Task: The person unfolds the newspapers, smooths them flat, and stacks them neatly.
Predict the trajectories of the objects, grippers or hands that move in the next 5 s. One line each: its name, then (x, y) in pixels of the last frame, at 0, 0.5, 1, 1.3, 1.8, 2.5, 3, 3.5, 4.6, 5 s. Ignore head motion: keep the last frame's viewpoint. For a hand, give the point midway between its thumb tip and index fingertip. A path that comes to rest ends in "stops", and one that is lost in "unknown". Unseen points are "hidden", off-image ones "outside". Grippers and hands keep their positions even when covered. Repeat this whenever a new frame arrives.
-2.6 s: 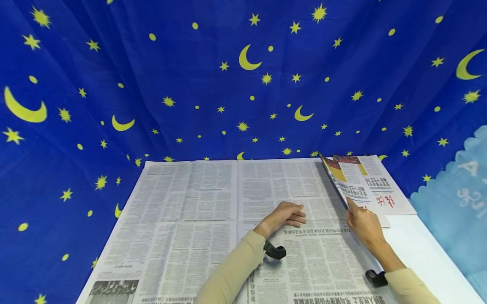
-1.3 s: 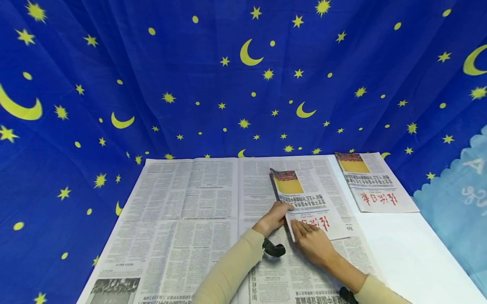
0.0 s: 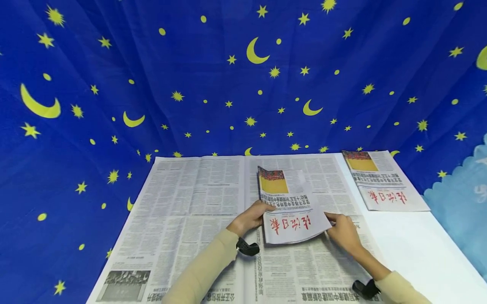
newspaper with red masthead: (291, 206) (287, 209) (286, 214) (283, 218) (283, 222) (280, 224) (277, 229) (272, 230) (267, 223) (267, 226)
left hand: (277, 207) (274, 211) (272, 216) (271, 220) (267, 223) (262, 215) (296, 218) (286, 220) (220, 212) (203, 221)
right hand: (323, 218) (311, 211) (308, 214) (305, 218) (303, 223) (304, 224) (295, 221) (290, 224) (314, 223) (323, 227)

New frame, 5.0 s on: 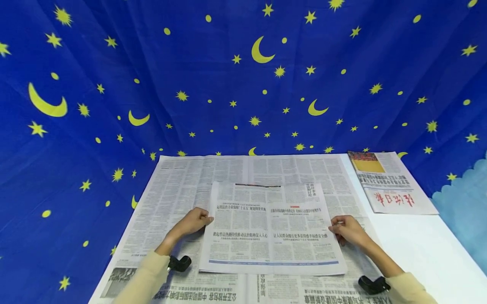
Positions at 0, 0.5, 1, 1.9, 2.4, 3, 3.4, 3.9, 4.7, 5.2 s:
newspaper with red masthead: (270, 226) (269, 227) (266, 228) (268, 232) (266, 233) (266, 237) (264, 238) (265, 236) (269, 237) (269, 232)
left hand: (206, 220) (207, 225) (206, 219) (209, 226) (203, 226) (199, 229) (199, 226) (200, 224) (204, 210) (202, 202)

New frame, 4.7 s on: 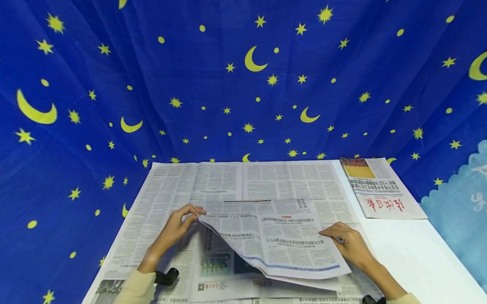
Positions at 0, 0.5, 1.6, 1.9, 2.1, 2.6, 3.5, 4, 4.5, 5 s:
newspaper with red masthead: (263, 243) (263, 238) (267, 231) (268, 230) (269, 231) (268, 225) stops
left hand: (197, 217) (195, 209) (211, 203) (213, 203) (212, 205) (208, 212) (208, 221) stops
right hand: (322, 236) (317, 233) (328, 193) (324, 204) (326, 208) (322, 206) (319, 219) stops

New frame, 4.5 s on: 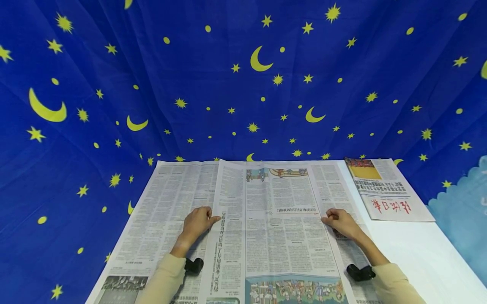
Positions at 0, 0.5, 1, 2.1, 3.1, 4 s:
left hand: (213, 220) (213, 218) (231, 217) (311, 218) (309, 215) (273, 198)
right hand: (322, 220) (323, 223) (323, 223) (317, 220) (311, 222) (318, 218)

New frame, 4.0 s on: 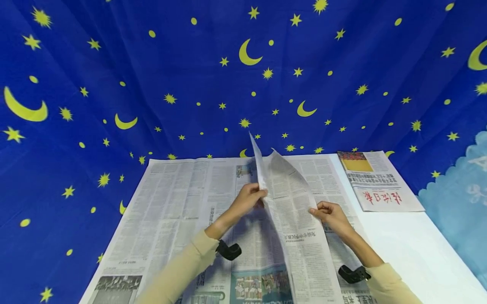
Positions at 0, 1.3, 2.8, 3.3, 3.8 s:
newspaper with red masthead: (270, 225) (228, 224) (241, 224) stops
left hand: (265, 194) (124, 211) unknown
right hand: (310, 213) (337, 210) (350, 210) stops

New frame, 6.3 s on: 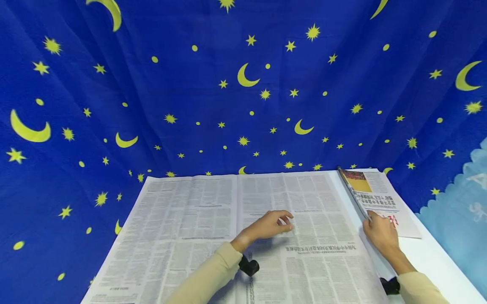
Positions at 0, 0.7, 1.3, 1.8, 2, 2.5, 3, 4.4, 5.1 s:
newspaper with red masthead: (379, 203) (359, 217) (329, 228) (314, 237) (303, 243) (279, 250) (252, 259) stops
left hand: (291, 222) (308, 224) (305, 229) (290, 246) (280, 253) (256, 261) (229, 271) (233, 208) (235, 212)
right hand: (367, 219) (347, 224) (306, 249) (289, 262) (279, 267) (275, 287) (282, 286) (282, 279) (282, 263)

